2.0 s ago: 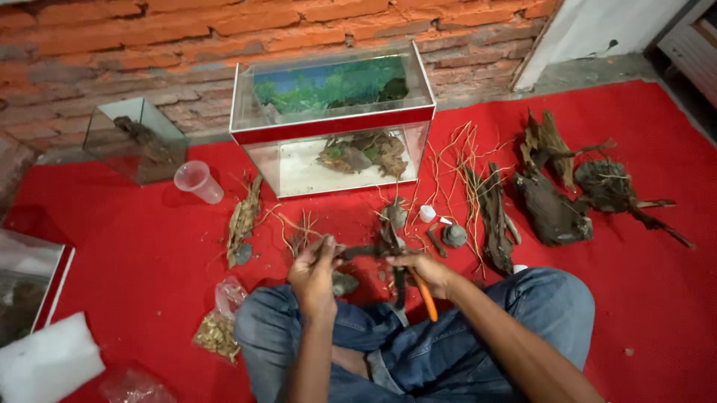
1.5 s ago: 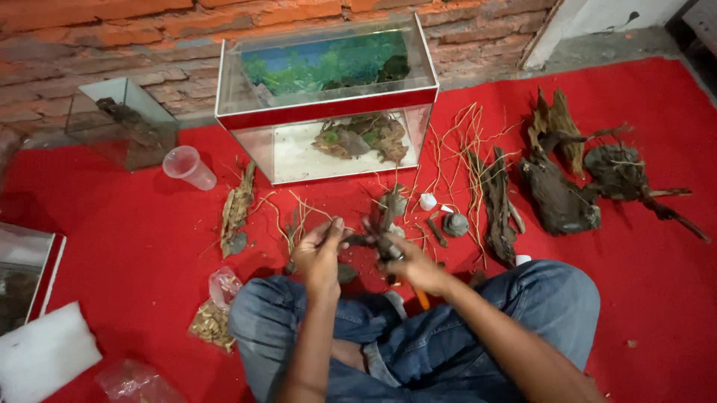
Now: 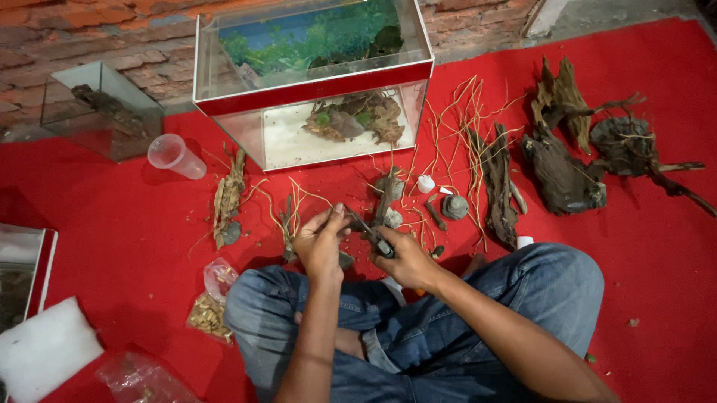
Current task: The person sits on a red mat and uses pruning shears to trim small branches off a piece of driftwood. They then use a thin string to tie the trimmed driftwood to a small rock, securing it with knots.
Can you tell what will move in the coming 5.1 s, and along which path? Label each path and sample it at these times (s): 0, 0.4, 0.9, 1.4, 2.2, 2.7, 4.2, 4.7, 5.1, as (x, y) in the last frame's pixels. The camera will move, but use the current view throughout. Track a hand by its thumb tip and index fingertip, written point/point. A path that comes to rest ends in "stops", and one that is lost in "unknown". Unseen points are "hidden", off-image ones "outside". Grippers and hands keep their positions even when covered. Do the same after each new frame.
pruning shears with orange and black handles: (381, 244) (381, 244) (381, 245) (392, 237) (417, 257) stops
curved dark driftwood branch: (383, 206) (383, 206) (383, 206) (383, 206) (383, 206) (383, 202) (354, 213) (388, 206) (388, 206)
thin tan twig: (313, 196) (314, 197) (314, 203) (311, 202) (350, 202) (420, 168) (421, 169) (427, 164) (428, 164)
left hand: (344, 205)/(338, 211) (345, 204)/(340, 210) (344, 207)/(339, 214) (342, 210)/(340, 214) (377, 213)/(374, 211) (382, 200)/(379, 197) (349, 205)/(360, 210) (387, 210)/(384, 206) (388, 209)/(384, 202)
right hand: (371, 259)/(366, 239) (373, 259)/(368, 239) (377, 258)/(373, 246) (407, 254)/(391, 229) (382, 219)/(376, 216) (435, 177)/(431, 176) (420, 189)/(422, 182) (415, 192)/(417, 190) (414, 193)/(417, 194)

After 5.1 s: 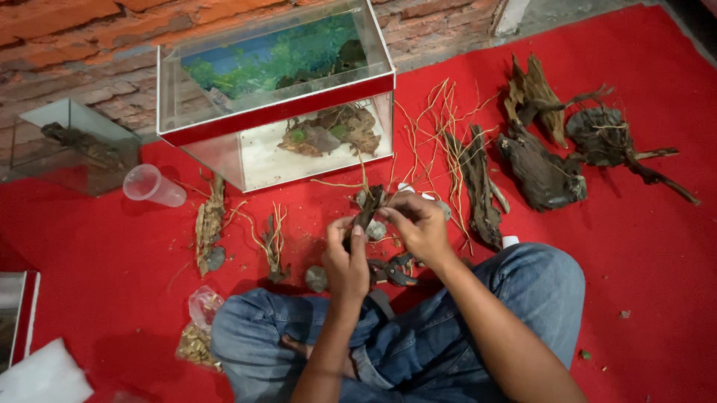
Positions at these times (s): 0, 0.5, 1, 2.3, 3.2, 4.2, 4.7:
curved dark driftwood branch: (361, 222) (354, 226) (357, 227) (347, 233) stops
thin tan twig: (391, 179) (389, 180) (388, 181) (382, 184) (384, 189) stops
left hand: (357, 228)/(354, 220) (363, 225)/(353, 214) (366, 227)/(354, 217) (356, 239)/(343, 228) stops
right hand: (380, 209)/(383, 211) (375, 215)/(378, 215) (373, 218)/(377, 217) (381, 235)/(372, 213) (368, 223)/(370, 221) stops

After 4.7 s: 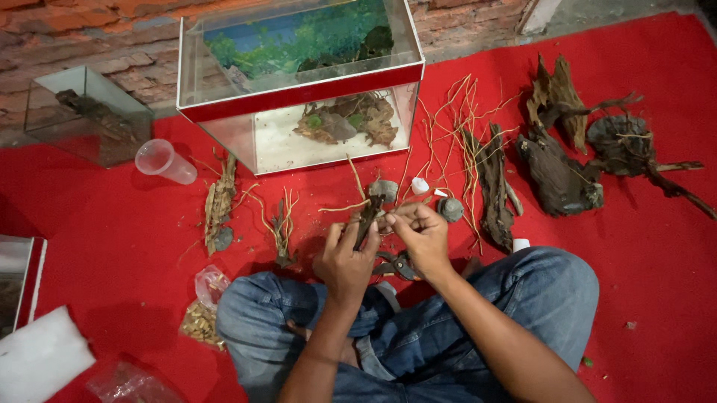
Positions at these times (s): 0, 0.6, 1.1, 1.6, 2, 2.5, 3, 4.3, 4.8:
curved dark driftwood branch: (364, 224) (345, 227) (326, 256) (327, 276) (342, 228) (353, 231) (355, 228) (375, 203) (373, 202)
thin tan twig: (402, 182) (428, 176) hidden hidden hidden (399, 180) (399, 183) (422, 161) (421, 164)
left hand: (372, 225)/(362, 218) (358, 221)/(352, 221) (301, 225)/(335, 236) (293, 242)/(320, 239) (349, 228)/(346, 227) (358, 232)/(350, 225) (362, 229)/(352, 223) (393, 205)/(378, 185) (392, 206)/(372, 188)
right hand: (388, 216)/(390, 211) (452, 181)/(431, 184) (523, 166)/(497, 167) (512, 166)/(488, 171) (458, 184)/(459, 180) (377, 228)/(370, 222) (382, 225)/(376, 220) (433, 183)/(432, 178) (430, 184)/(430, 180)

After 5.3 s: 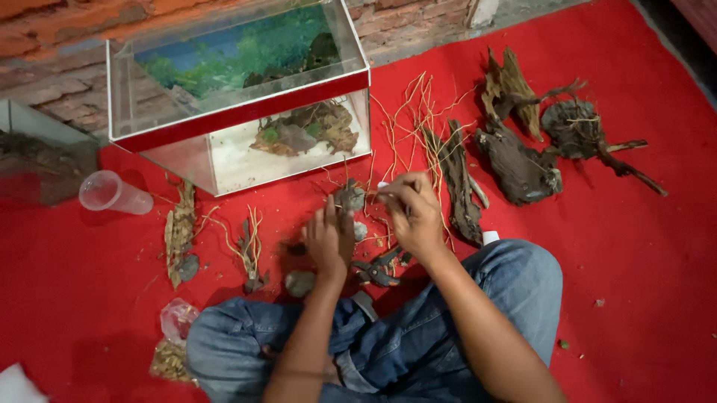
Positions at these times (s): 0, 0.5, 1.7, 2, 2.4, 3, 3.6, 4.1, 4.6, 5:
pruning shears with orange and black handles: (379, 272) (379, 272) (362, 269) (364, 270) (357, 246) (354, 258) (352, 261) (356, 260) (363, 263) (360, 286)
thin tan twig: (371, 177) (315, 238) (271, 231) (265, 230) (258, 226) (274, 219) (280, 218) (278, 222) (268, 233) (267, 233)
left hand: (351, 212)/(331, 195) (336, 229)/(341, 229) (313, 228)/(319, 228) (305, 227)/(312, 226) (297, 218)/(304, 218) (312, 221)/(316, 224) (318, 222)/(320, 224) (317, 225)/(321, 225) (319, 230)/(323, 227) (319, 231)/(321, 225)
right hand: (381, 194)/(378, 191) (352, 223)/(347, 222) (365, 261)/(365, 256) (379, 289)/(359, 251) (348, 240)/(358, 249) (347, 274)/(334, 255) (352, 280)/(337, 262) (353, 282)/(340, 260) (377, 277)/(361, 259) (362, 304)/(358, 277)

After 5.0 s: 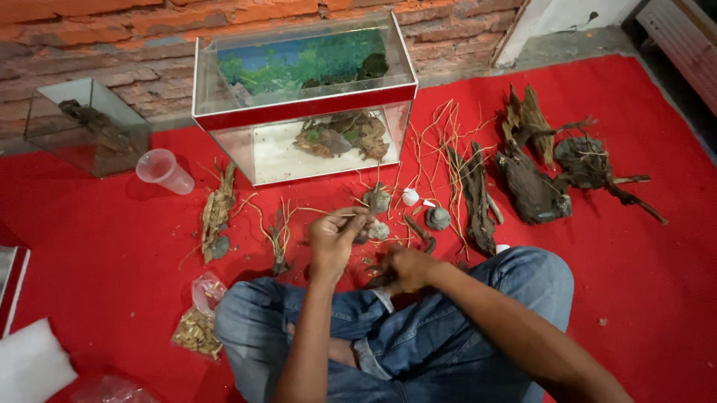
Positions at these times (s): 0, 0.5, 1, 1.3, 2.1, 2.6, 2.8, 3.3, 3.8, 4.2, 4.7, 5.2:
curved dark driftwood branch: (369, 213) (369, 213) (369, 213) (372, 209) (351, 190) (369, 193) (368, 192) (369, 194) (371, 192) (370, 193) (363, 194) (330, 232)
thin tan twig: (319, 212) (342, 200) (393, 180) (400, 177) (402, 181) (402, 177) (398, 179) (396, 185) (398, 189) (400, 192) (396, 193) hidden
left hand: (364, 215)/(365, 211) (373, 209)/(366, 199) (367, 210)/(363, 201) (379, 223)/(365, 221) (339, 208)/(351, 211) (350, 205)/(349, 192) (350, 204)/(352, 191) (365, 203)/(357, 197) (367, 208)/(360, 195) (368, 205)/(362, 197) (364, 205)/(357, 197) (316, 207)/(336, 201)
right hand: (386, 294)/(382, 271) (381, 216)/(380, 211) (405, 196)/(398, 191) (414, 195)/(412, 191) (411, 188)/(410, 182) (380, 195)/(382, 190) (381, 194)/(380, 193) (383, 196)/(384, 196) (384, 200)/(384, 199) (378, 201)/(381, 202) (375, 204)/(376, 193) (433, 207)/(427, 212)

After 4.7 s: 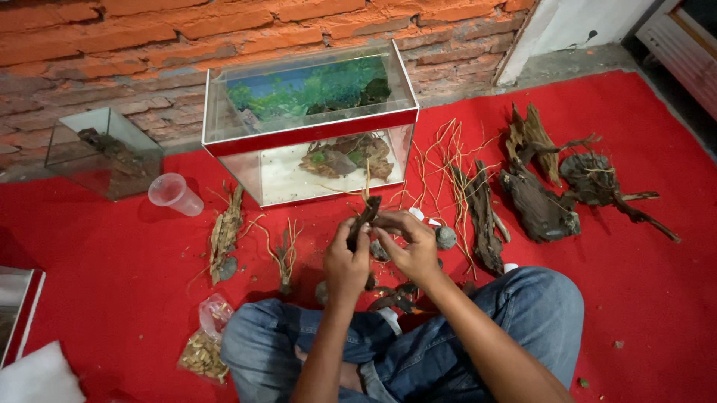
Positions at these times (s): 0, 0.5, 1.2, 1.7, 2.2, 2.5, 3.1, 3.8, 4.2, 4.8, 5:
curved dark driftwood branch: (360, 227) (336, 261) (350, 233) (355, 231) (358, 229) (357, 229) stops
thin tan twig: (398, 217) hidden hidden (400, 226) (409, 227) (407, 227) (403, 227) (408, 227) (400, 230) (395, 231) (391, 231)
left hand: (367, 229)/(360, 221) (320, 231)/(339, 224) (357, 234)/(357, 231) (361, 231)/(350, 222) (364, 229)/(354, 219) (361, 229)/(351, 219) (359, 231)/(348, 223) (364, 230)/(348, 218) (360, 231)/(345, 215) stops
right hand: (377, 228)/(378, 217) (434, 231)/(428, 236) (379, 248)/(384, 226) (378, 232)/(377, 232) (382, 229)/(385, 237) (384, 228)/(389, 241) (381, 232)/(384, 238) (384, 229)/(392, 243) (380, 233)/(382, 237) (377, 230)/(381, 237) (374, 230)/(379, 239)

